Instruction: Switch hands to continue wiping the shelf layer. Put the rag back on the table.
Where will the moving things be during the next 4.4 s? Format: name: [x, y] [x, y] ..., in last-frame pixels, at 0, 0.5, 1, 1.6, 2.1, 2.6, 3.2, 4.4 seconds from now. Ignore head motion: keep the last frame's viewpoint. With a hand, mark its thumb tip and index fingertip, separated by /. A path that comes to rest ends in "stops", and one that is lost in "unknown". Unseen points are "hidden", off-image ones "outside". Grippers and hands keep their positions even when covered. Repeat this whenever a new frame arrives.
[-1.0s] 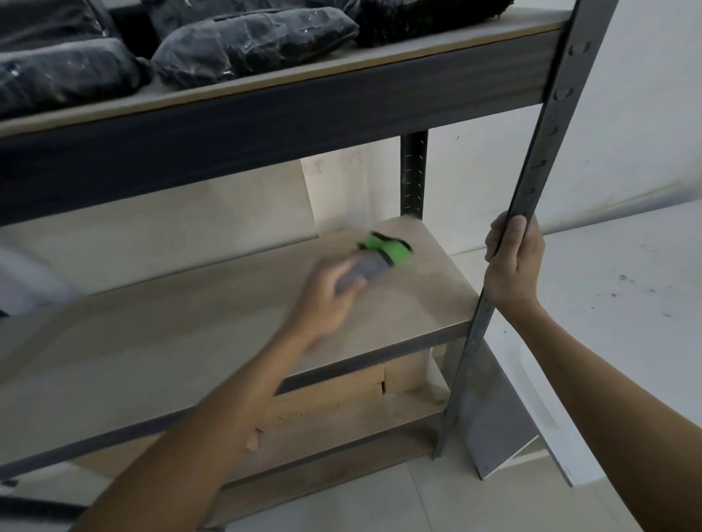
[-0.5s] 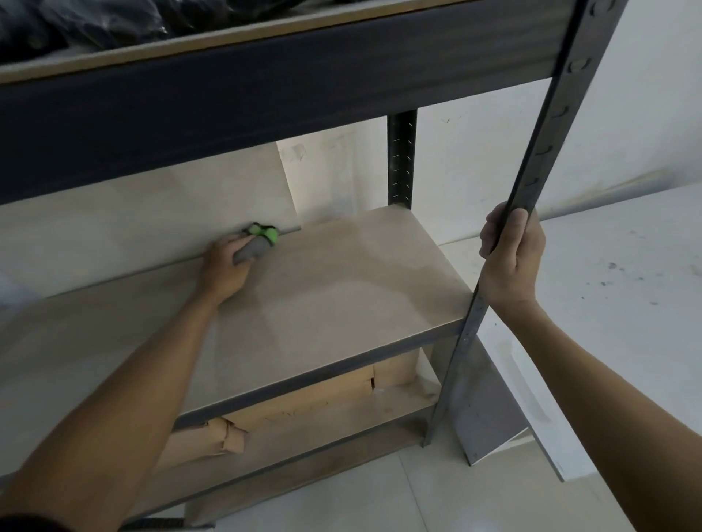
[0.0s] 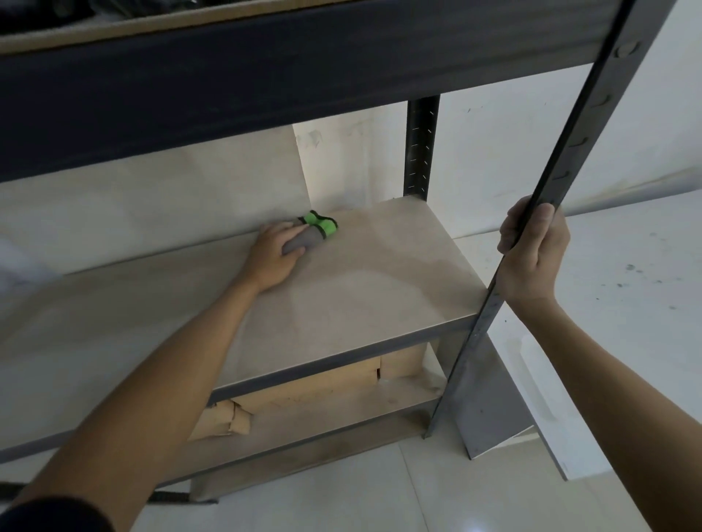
gray and green rag: [309, 234] [418, 354] outside outside outside [650, 501] [595, 386] [562, 379]
left hand: [308, 252]/[307, 234] [404, 374]/[411, 336] [399, 526]/[361, 461] outside outside [599, 409]/[622, 432] [572, 369]/[574, 366] [532, 357]/[531, 350]
right hand: [544, 206]/[506, 217] [531, 217]/[514, 224] outside/[413, 511] outside outside [649, 402]/[651, 450] [610, 349]/[602, 352] [579, 386]/[549, 354]

